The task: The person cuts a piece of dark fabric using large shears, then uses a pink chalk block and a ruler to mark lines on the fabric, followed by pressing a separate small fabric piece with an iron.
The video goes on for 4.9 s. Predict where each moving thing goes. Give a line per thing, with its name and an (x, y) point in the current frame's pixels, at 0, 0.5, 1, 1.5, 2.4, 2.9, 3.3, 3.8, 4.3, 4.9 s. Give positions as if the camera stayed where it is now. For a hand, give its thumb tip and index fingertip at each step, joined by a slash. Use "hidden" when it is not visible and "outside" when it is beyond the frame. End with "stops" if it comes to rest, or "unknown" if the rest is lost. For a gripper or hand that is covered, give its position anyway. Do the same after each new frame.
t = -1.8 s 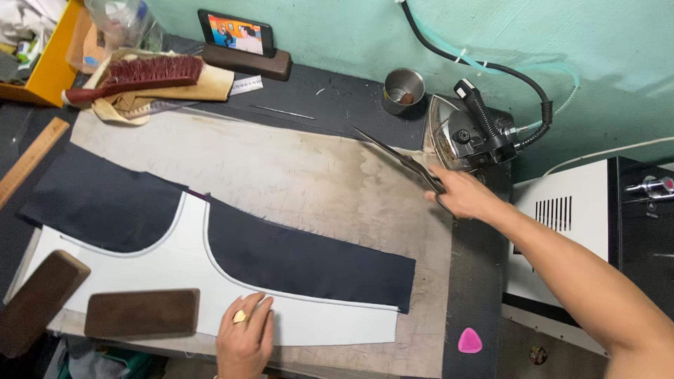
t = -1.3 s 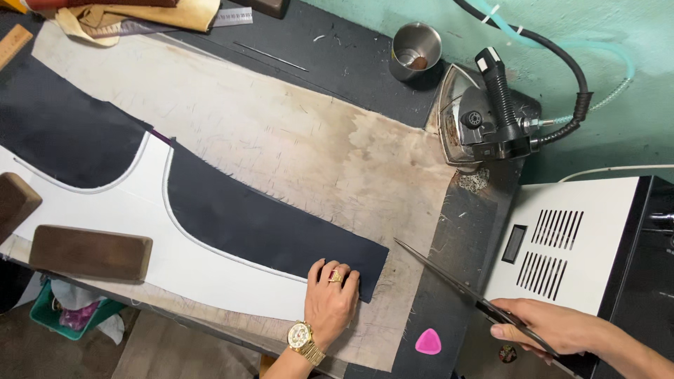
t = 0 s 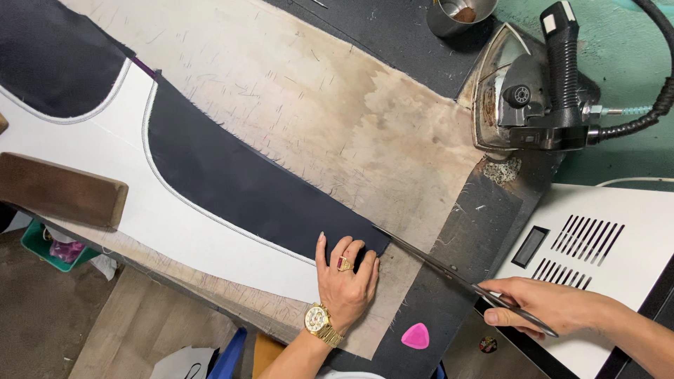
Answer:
large metal shears: (459, 279) (455, 276) (453, 276) (453, 277) (436, 264) (432, 264) (433, 264) (433, 263) (418, 254) (413, 253)
right hand: (481, 318)/(500, 319) (474, 320)/(471, 314) (473, 322)/(465, 305) (472, 320)/(468, 307) (455, 309)/(451, 293) (451, 309)/(454, 303) (451, 308)/(449, 293) (451, 311)/(465, 308) (437, 301)/(431, 291) (427, 299)/(439, 293)

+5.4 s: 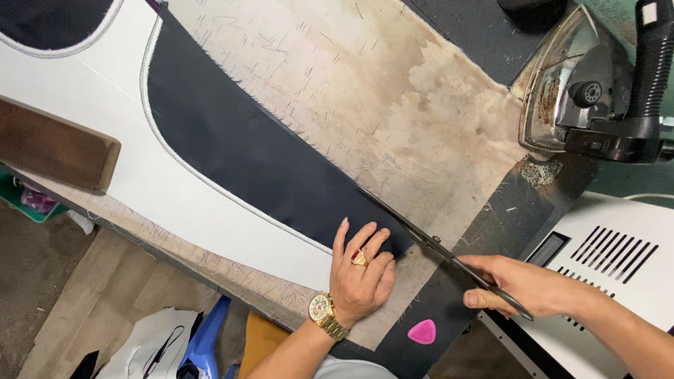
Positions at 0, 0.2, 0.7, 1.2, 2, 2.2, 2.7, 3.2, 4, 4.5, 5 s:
large metal shears: (438, 247) (427, 240) (414, 234) (414, 233) (396, 217) (395, 217) (399, 221) (428, 255) (375, 206) (366, 199) (364, 197)
left hand: (390, 259)/(388, 259) (387, 260)/(387, 259) (386, 259)/(385, 258) (387, 260)/(387, 258) (383, 262)/(384, 261) (382, 262)/(382, 262) (378, 264)/(381, 261) (255, 186)/(219, 155) (305, 182)/(307, 173) stops
right hand: (462, 300)/(446, 287) (443, 291)/(427, 269) (427, 284)/(429, 274) (426, 286)/(432, 277) (407, 268)/(410, 256) (405, 269)/(405, 252) (423, 273)/(411, 261) (459, 307)/(426, 297) (390, 259)/(386, 244) (373, 250)/(377, 238) (370, 250)/(384, 247)

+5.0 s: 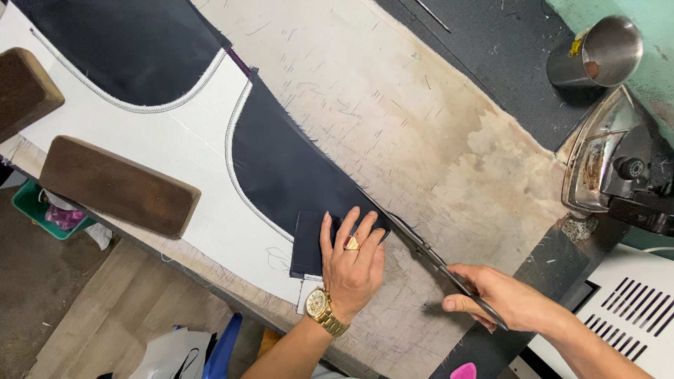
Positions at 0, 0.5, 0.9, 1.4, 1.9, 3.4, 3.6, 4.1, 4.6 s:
large metal shears: (427, 251) (411, 235) (406, 234) (406, 233) (388, 218) (379, 213) (379, 214) (380, 211) (393, 220)
left hand: (379, 240)/(382, 233) (375, 241)/(381, 237) (375, 242)/(380, 236) (374, 242)/(379, 237) (371, 246)/(376, 241) (367, 247)/(375, 242) (366, 245)/(374, 242) (368, 246)/(375, 242) (261, 222)/(267, 211)
right hand: (439, 305)/(445, 299) (423, 289)/(423, 281) (416, 290)/(414, 274) (419, 293)/(422, 282) (398, 271)/(397, 258) (388, 268)/(394, 258) (387, 267)/(399, 259) (387, 267)/(399, 260) (413, 269)/(421, 272)

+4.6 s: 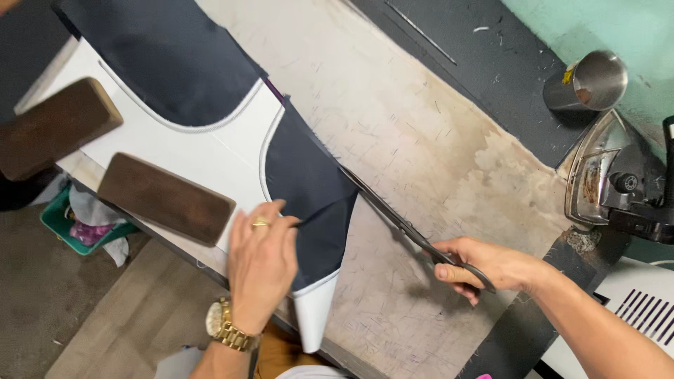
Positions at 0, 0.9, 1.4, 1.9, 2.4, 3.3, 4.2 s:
large metal shears: (411, 231) (386, 213) (372, 208) (373, 207) (354, 189) (348, 179) (332, 163)
left hand: (293, 231)/(297, 222) (333, 201)/(336, 193) (332, 199)/(336, 192) (332, 199)/(336, 192) (326, 200)/(334, 193) stops
right hand: (430, 275)/(438, 279) (401, 262)/(393, 257) (379, 255)/(379, 250) (380, 256)/(395, 256) (362, 237)/(371, 237) (362, 232)/(363, 232) (344, 213)/(353, 219)

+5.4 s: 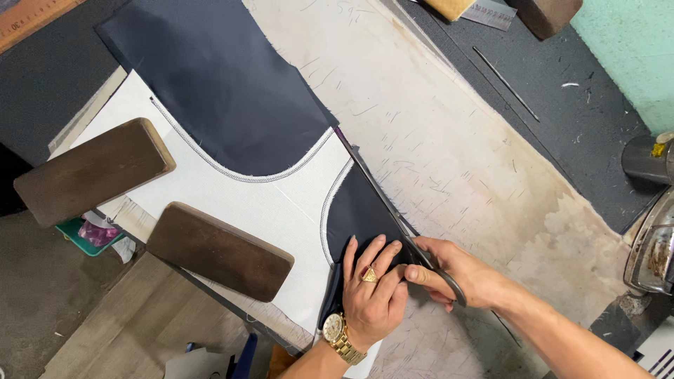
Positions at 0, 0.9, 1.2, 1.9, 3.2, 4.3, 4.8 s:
large metal shears: (392, 211) (384, 199) (386, 197) (375, 182) (364, 160) (427, 148) (531, 231)
thin dark fabric strip: (413, 232) (413, 232) (413, 232) (413, 232) (413, 232) (413, 232) (450, 299)
left hand: (399, 274)/(406, 265) (392, 272)/(406, 264) (394, 273)/(407, 262) (393, 276)/(402, 269) (386, 286)/(394, 281) (386, 279)/(395, 273) (477, 318)/(474, 326)
right hand: (404, 270)/(414, 274) (389, 257)/(408, 259) (390, 254)/(407, 261) (378, 240)/(393, 246) (350, 217)/(374, 224) (393, 209)/(412, 196) (534, 311)/(537, 318)

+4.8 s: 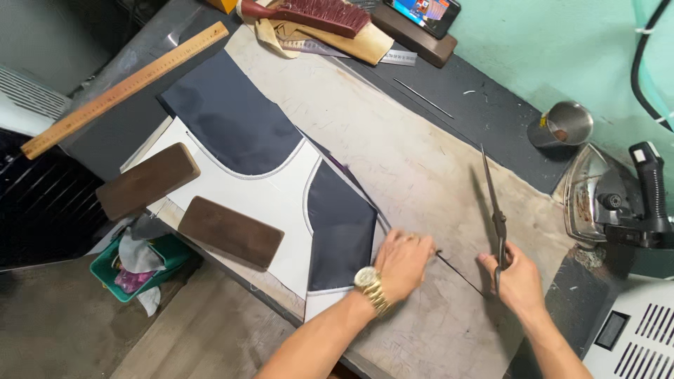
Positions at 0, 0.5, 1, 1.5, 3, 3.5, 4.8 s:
large metal shears: (498, 220) (500, 213) (521, 208) (521, 208) (521, 208) hidden hidden
brown rectangular weight block: (147, 180) (147, 180) (167, 174) (120, 145) (235, 226) stops
brown rectangular weight block: (231, 233) (231, 233) (231, 233) (234, 229) (352, 119) stops
pink triangular chalk: hidden hidden hidden hidden (293, 252) (129, 130) (132, 132)
left hand: (424, 253)/(423, 260) (168, 362)/(157, 347) (168, 196)/(160, 159) (121, 158)/(99, 127) (211, 218)/(227, 203) (127, 140)/(131, 124) (133, 139)/(136, 120)
right hand: (481, 255)/(487, 263) (515, 274)/(525, 266) (317, 293)/(336, 282) (220, 249)/(226, 224) (300, 253)/(302, 249) (164, 126)/(169, 135) (141, 136)/(149, 146)

